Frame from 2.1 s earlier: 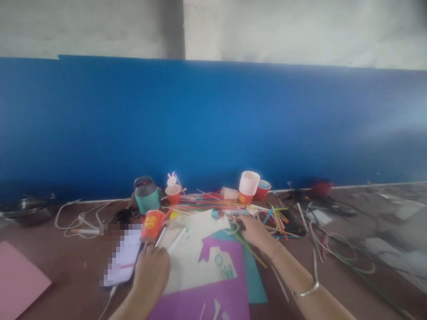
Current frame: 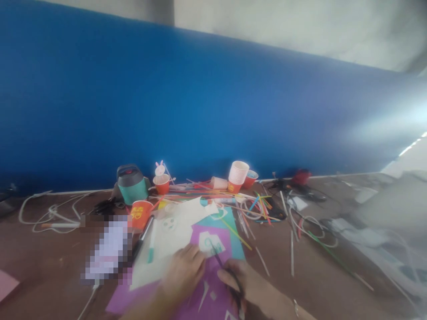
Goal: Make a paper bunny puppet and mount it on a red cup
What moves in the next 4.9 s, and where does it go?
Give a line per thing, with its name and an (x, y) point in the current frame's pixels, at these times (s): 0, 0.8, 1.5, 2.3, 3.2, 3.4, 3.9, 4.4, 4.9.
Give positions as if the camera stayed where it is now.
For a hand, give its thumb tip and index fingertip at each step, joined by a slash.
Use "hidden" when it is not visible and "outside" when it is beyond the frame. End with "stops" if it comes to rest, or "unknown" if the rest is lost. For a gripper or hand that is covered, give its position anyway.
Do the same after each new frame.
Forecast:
black-handled scissors: (228, 272) (225, 269) (228, 268) (232, 235) (228, 237) (228, 237) (250, 241) (223, 268) (219, 260)
right hand: (214, 270)/(221, 280) (212, 266)/(218, 276) (222, 274)/(226, 281) (236, 243)/(236, 248) (237, 246)/(233, 248) (236, 247)/(234, 247) (248, 253)/(255, 259) (208, 272)/(221, 285) (206, 267)/(217, 278)

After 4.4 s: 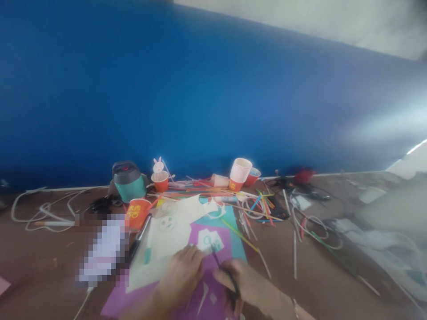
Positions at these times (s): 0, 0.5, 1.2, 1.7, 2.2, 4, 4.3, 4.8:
black-handled scissors: (223, 270) (219, 261) (225, 243) (232, 242) (216, 219) (208, 231) stops
small white paper cutout with green drawing: (217, 246) (217, 246) (218, 249) (225, 252) (204, 227) (199, 220) stops
left hand: (196, 260)/(201, 267) (194, 262)/(200, 267) (193, 264)/(204, 257) (200, 263)/(206, 246) (207, 225)/(200, 234) (202, 220)/(196, 230) stops
right hand: (208, 275)/(221, 287) (206, 269)/(217, 280) (224, 247)/(222, 244) (231, 252)/(226, 244) (205, 220)/(208, 215) (199, 238)/(204, 237) stops

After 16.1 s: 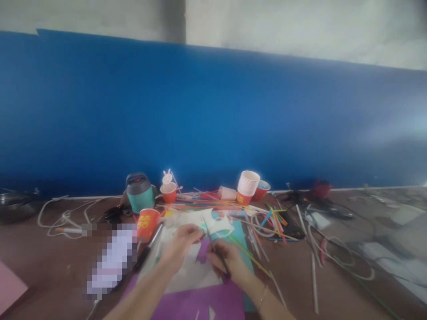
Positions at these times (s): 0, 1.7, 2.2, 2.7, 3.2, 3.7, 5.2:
black-handled scissors: (213, 248) (212, 250) (212, 250) (212, 251) (212, 252) (211, 253) (224, 239)
small white paper cutout with green drawing: (204, 230) (201, 232) (201, 233) (200, 233) (199, 237) (198, 245) (213, 247)
left hand: (206, 231)/(203, 238) (200, 235)/(198, 240) (200, 236)/(199, 241) (200, 238)/(198, 242) (199, 239)/(198, 243) (199, 243)/(197, 246) (213, 247)/(209, 251)

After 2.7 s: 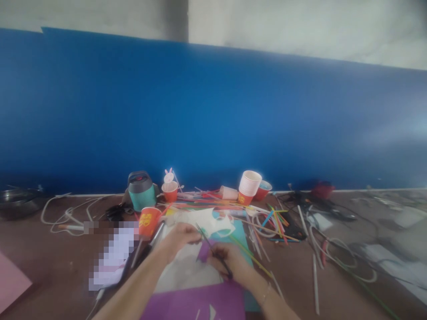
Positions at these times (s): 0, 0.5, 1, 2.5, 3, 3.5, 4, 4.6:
black-handled scissors: (213, 250) (213, 251) (212, 253) (225, 239) (215, 246) stops
small white paper cutout with green drawing: (202, 232) (201, 236) (200, 244) (214, 246) (197, 221) (205, 232) stops
left hand: (201, 237)/(199, 241) (201, 238)/(200, 242) (200, 242)/(198, 245) (214, 246)/(210, 250) (198, 221)/(194, 225) (206, 228)/(201, 234) stops

